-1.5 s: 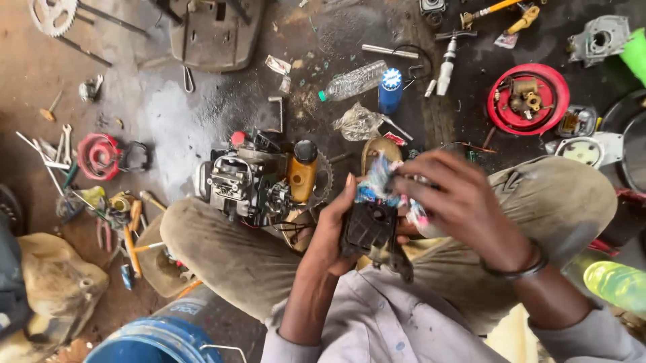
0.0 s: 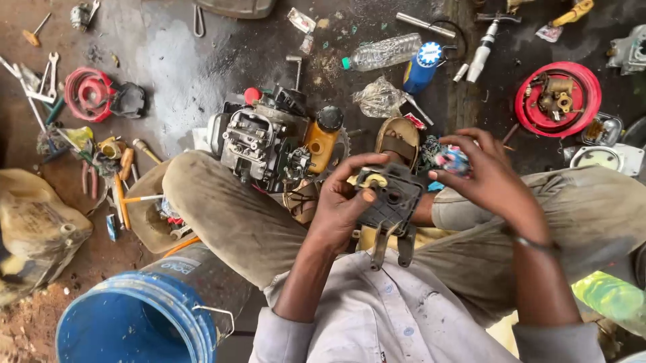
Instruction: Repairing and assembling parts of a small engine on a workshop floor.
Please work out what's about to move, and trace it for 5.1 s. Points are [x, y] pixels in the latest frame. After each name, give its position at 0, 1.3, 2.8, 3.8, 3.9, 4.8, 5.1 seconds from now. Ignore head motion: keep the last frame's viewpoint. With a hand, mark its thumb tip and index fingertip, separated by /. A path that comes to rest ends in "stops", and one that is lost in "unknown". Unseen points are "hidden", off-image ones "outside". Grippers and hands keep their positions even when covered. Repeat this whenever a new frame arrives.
black plastic air filter housing: [389, 202] [377, 213] [402, 203] [364, 198] [350, 198] [379, 192] [421, 192]
multicoloured cleaning rag: [449, 161] [471, 148] [417, 228] [516, 180] [496, 202] [421, 211] [469, 231]
dark clump of rag threads: [431, 151] hidden hidden [500, 105] [467, 108] stops
left hand: [377, 191]/[382, 155] [402, 222]/[398, 174] [405, 225]/[407, 166] [397, 219]/[363, 157] [382, 214]/[349, 154] [400, 217]/[385, 152] [426, 214]/[432, 147]
right hand: [443, 187]/[452, 149] [418, 216]/[409, 193] [421, 244]/[417, 209] [522, 148]/[501, 154] [505, 164]/[499, 149] [436, 227]/[439, 213] [459, 251]/[466, 219]

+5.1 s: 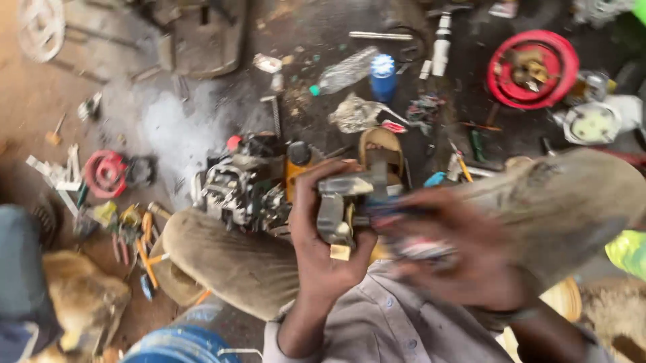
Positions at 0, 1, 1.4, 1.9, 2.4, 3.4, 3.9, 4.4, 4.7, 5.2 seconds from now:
black plastic air filter housing: [345, 210] [303, 189] [297, 210] [301, 212] [309, 227] [331, 216] [338, 216] [357, 217] hidden hidden
multicoloured cleaning rag: [414, 232] [380, 211] [371, 206] [440, 166] [404, 230] [416, 178] [421, 155] [421, 155] [421, 155] [430, 159]
thin black rubber ring: [404, 45] [404, 45] [404, 45] [404, 45] [404, 45] [404, 45] [402, 37] [400, 30] [422, 22] [428, 32]
left hand: [358, 227]/[341, 169] [347, 189]/[300, 163] [344, 203]/[291, 181] [344, 200]/[287, 185] [333, 223]/[309, 207] [351, 223]/[330, 205] [359, 223]/[341, 200] [374, 233]/[353, 208] [379, 206]/[363, 190] [420, 165]/[424, 157]
right hand: [411, 253]/[404, 223] [366, 244]/[370, 215] [358, 209]/[360, 201] [479, 136]/[467, 140] [410, 211]/[407, 207] [402, 185]/[407, 177] [405, 143]/[410, 138] [416, 58]/[409, 56] [437, 48]/[436, 42] [446, 150]/[450, 148]

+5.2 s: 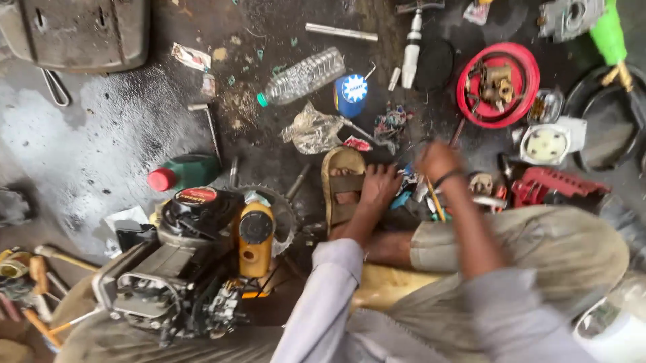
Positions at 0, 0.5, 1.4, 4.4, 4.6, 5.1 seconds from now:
multicoloured cleaning rag: [407, 185] [334, 292] outside hidden hidden outside
left hand: [394, 185]/[398, 176] [327, 311]/[324, 289] outside unknown
right hand: [421, 166]/[425, 163] [384, 222]/[385, 219] [54, 268]/[15, 246] [502, 110]/[509, 108] [478, 123]/[488, 115] [384, 353]/[381, 342]

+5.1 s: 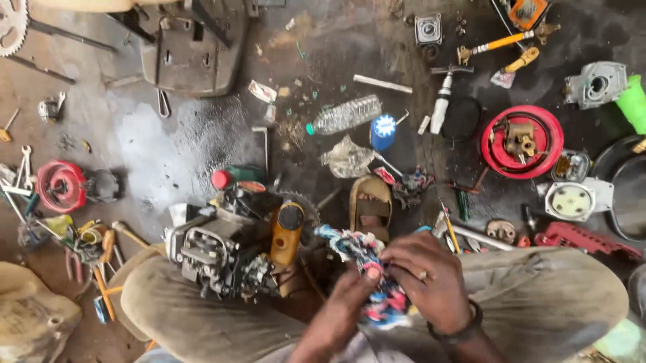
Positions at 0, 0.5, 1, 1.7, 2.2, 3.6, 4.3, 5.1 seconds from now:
multicoloured cleaning rag: [371, 277] [359, 262] [396, 297] [346, 284] [382, 280] [402, 269] [359, 292] [311, 317]
left hand: [368, 268]/[386, 261] [373, 276]/[379, 289] [379, 312]/[389, 261] [355, 284]/[358, 278] [386, 305]/[390, 281] [378, 301]/[371, 275] [355, 293]/[346, 265] [245, 300]/[234, 285]
right hand: [389, 267]/[388, 252] [380, 319]/[371, 284] [417, 302]/[406, 271] [387, 312]/[378, 283] [400, 298]/[403, 270] [429, 260]/[430, 249] [274, 265]/[265, 258] [273, 253]/[273, 249]

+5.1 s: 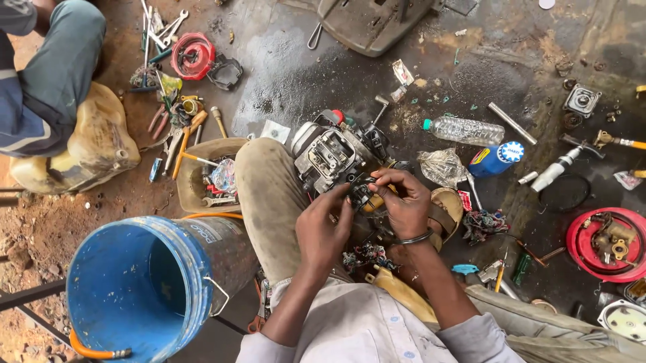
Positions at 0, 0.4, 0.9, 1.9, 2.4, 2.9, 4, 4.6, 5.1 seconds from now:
left hand: [347, 201]/[345, 185] [339, 197]/[343, 187] [338, 196]/[344, 189] [337, 204]/[342, 191] [333, 192]/[348, 175] [332, 185]/[344, 168] [342, 187]/[334, 175] [357, 193]/[356, 174] [371, 264]/[371, 257]
right hand: [372, 186]/[378, 182] [369, 190]/[377, 186] [366, 185]/[372, 177] [363, 186]/[379, 168] [366, 193]/[377, 171] [366, 192]/[371, 182] [367, 190]/[371, 182] [404, 183]/[405, 181] [395, 255]/[401, 249]

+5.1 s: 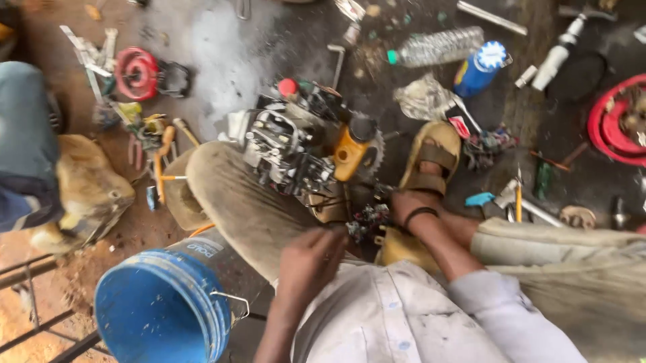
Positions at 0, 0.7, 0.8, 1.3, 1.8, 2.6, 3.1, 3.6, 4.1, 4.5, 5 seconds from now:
black plastic air filter housing: hidden hidden hidden [405, 214] [437, 245] [351, 194] [348, 198] [342, 199] [342, 197] [348, 188] [348, 181]
multicoloured cleaning rag: [369, 220] [373, 227] [366, 222] [350, 200] [351, 209] hidden hidden hidden hidden hidden hidden
small engine with yellow tank: [298, 139] [298, 139] [298, 139] [298, 139] [298, 139] [301, 137] [306, 144] [306, 153] stops
left hand: [343, 243]/[341, 236] [368, 239]/[364, 222] [365, 234]/[357, 221] [392, 237]/[376, 203] [406, 257]/[407, 245] [300, 183]/[312, 158] [299, 170]/[302, 165] [297, 164]/[307, 157] [306, 159]/[310, 148] [311, 157]/[317, 144] [315, 158]/[320, 145]
right hand: [391, 212]/[396, 203] [385, 203]/[386, 187] [386, 202]/[394, 181] [430, 228]/[438, 218] [422, 288]/[429, 200] [339, 208]/[363, 169] [326, 207]/[357, 172] [324, 208]/[349, 174] [351, 192]/[354, 174] [361, 189]/[358, 168] [342, 194]/[356, 159]

